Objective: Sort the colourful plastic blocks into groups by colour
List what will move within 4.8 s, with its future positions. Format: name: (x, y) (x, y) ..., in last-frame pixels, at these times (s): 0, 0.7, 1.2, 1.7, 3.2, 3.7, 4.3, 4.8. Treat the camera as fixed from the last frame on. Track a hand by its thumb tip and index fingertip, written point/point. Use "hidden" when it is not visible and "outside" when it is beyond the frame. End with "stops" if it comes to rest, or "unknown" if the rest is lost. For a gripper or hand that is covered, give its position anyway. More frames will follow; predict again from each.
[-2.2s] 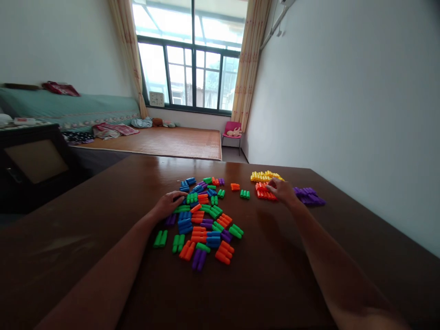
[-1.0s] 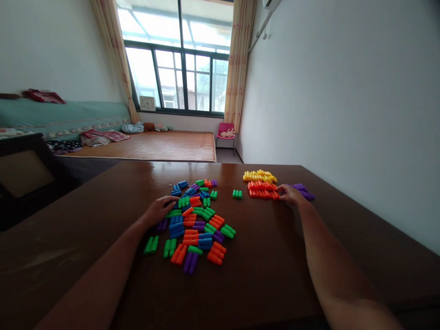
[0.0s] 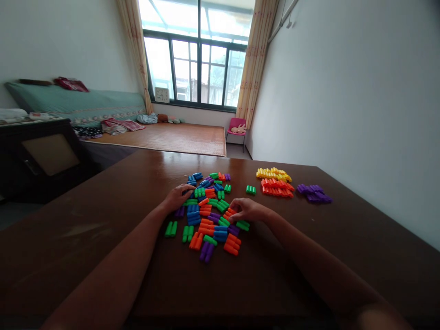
orange plastic block: (230, 214) (288, 185) hidden hidden hidden hidden hidden hidden
orange plastic block: (210, 193) (210, 193) (210, 193) (210, 193) (267, 189) (280, 189) hidden hidden
right hand: (230, 223)/(232, 213) (290, 182)/(291, 184) (272, 185)/(275, 187) (238, 193)/(236, 193) (270, 196)/(267, 187) (281, 192)/(277, 183) (228, 203)/(224, 200) (208, 202)/(212, 202)

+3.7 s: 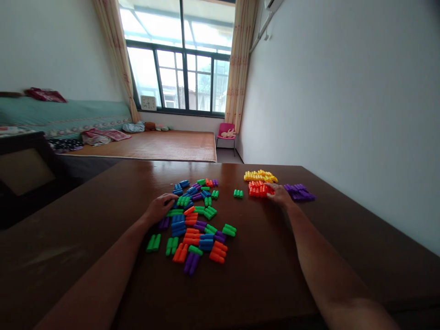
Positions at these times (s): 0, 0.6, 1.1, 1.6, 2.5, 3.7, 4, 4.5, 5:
orange plastic block: (189, 211) (189, 211) (189, 211) (189, 211) (189, 211) (280, 193) (279, 194) hidden hidden
orange plastic block: (219, 252) (219, 252) (219, 252) (219, 252) (219, 252) (219, 252) (219, 252) (219, 252) (210, 238)
right hand: (268, 194)/(264, 185) (214, 210)/(210, 208) (193, 211)/(198, 210) unknown

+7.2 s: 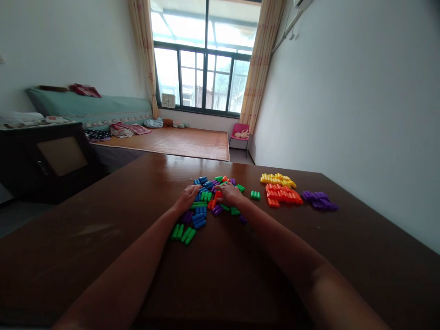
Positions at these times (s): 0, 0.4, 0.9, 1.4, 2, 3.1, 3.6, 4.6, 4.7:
orange plastic block: (218, 195) (218, 196) (215, 193) (279, 190) (285, 203) hidden hidden hidden hidden
orange plastic block: (209, 232) (209, 232) (209, 232) (209, 232) (209, 232) (209, 232) (209, 232) (225, 198) (224, 198)
right hand: (218, 200)/(216, 190) (226, 191)/(222, 185) (217, 196)/(213, 189) (278, 188)/(279, 187) (288, 208)/(288, 205) (274, 195)/(281, 194) (280, 200)/(286, 200) (227, 199)/(219, 199) (227, 202)/(220, 202)

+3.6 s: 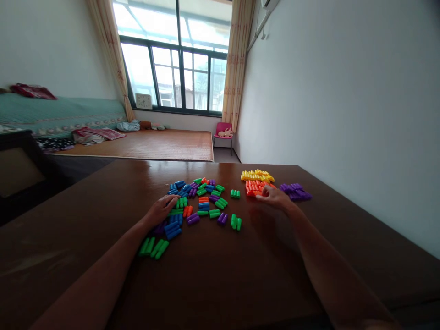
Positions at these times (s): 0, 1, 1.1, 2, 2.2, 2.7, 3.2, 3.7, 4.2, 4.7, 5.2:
orange plastic block: (203, 200) (203, 202) (203, 202) (259, 180) (258, 182) hidden hidden hidden hidden hidden hidden
orange plastic block: (205, 181) (205, 181) (205, 181) (205, 181) (205, 181) (204, 181) (210, 177) (275, 173) (275, 183) hidden hidden
right hand: (258, 197)/(264, 196) (205, 203)/(196, 204) (205, 206)/(197, 206) (255, 181)/(259, 179) (253, 180)/(258, 180) (207, 184)/(205, 179) (208, 182)/(208, 174) (276, 175)/(277, 173) (275, 185)/(274, 182) (283, 187)/(279, 182) (272, 182)/(275, 185)

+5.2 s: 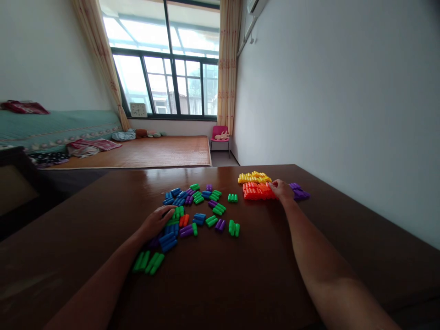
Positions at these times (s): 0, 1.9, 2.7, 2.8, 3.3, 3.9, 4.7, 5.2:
orange plastic block: (184, 221) hidden (265, 180) (262, 182) hidden hidden hidden hidden
green plastic block: (234, 228) (234, 228) (234, 228) (234, 228) (234, 228) (227, 222) hidden hidden
left hand: (176, 211)/(178, 209) (175, 211)/(178, 208) (175, 210)/(177, 208) (175, 210)/(177, 209) (171, 207)/(177, 208) (167, 212)/(171, 208) (179, 191)/(179, 189) (195, 211)/(196, 202)

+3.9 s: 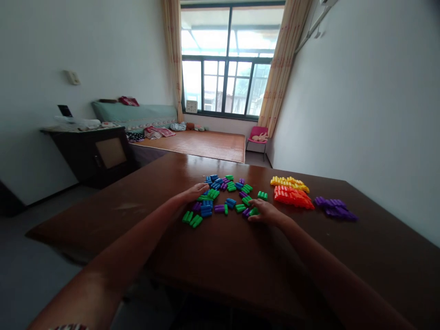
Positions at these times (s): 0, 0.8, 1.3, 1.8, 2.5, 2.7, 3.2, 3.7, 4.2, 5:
blue plastic block: hidden hidden hidden hidden hidden hidden (258, 199) (258, 204) (258, 205) (286, 212)
green plastic block: (196, 221) (196, 221) (196, 221) (196, 221) (219, 230) (230, 218) hidden hidden hidden hidden
left hand: (209, 188)/(210, 187) (217, 176)/(217, 174) (227, 195)/(229, 189) unknown
right hand: (251, 220)/(248, 204) (253, 202)/(255, 194) (252, 201)/(246, 198) (244, 237)/(233, 213) (256, 212)/(256, 197) (253, 206)/(251, 199) (261, 201)/(258, 196) (257, 207)/(260, 204) (254, 211)/(256, 203) (284, 219)/(288, 210)

